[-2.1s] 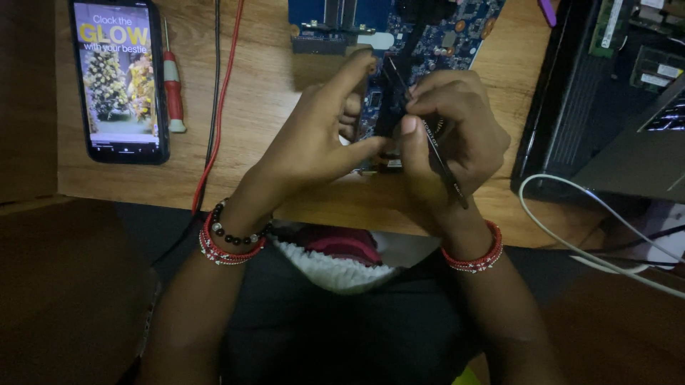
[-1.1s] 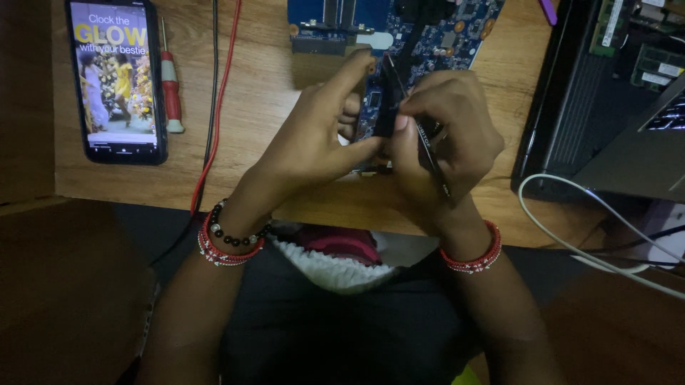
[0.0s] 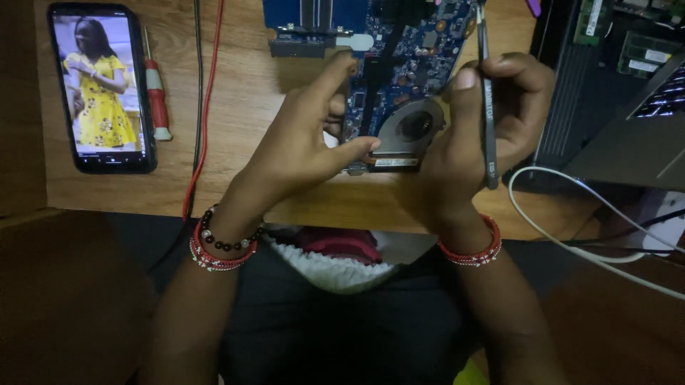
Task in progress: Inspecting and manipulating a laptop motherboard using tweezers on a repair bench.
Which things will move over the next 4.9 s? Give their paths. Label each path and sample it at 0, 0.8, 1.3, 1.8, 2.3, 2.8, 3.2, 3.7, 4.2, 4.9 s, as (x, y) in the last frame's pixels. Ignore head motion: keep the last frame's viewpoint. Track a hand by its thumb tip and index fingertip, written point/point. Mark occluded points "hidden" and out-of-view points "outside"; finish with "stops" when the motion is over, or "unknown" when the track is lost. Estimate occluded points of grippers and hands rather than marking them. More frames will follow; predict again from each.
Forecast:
blue laptop motherboard with fan: (387, 57) (387, 56) (380, 55) (378, 53) (358, 46) (359, 49) (363, 48) (362, 45) stops
black tweezers: (487, 94) (505, 90) (460, 98) (468, 111) (473, 115) (437, 128) (446, 123) (448, 110) stops
left hand: (381, 143)/(368, 60) (377, 143)/(362, 55) (375, 142)/(362, 63) (375, 139)/(363, 58) (375, 135)/(342, 36) (378, 140)/(347, 40) (379, 137)/(344, 35) (377, 130)/(339, 34) stops
right hand: (472, 74)/(487, 73) (496, 72)/(505, 57) (432, 78)/(442, 68) (431, 88)/(433, 85) (448, 104)/(451, 88) (410, 118)/(410, 113) (423, 118)/(425, 112) (426, 107)/(428, 97) stops

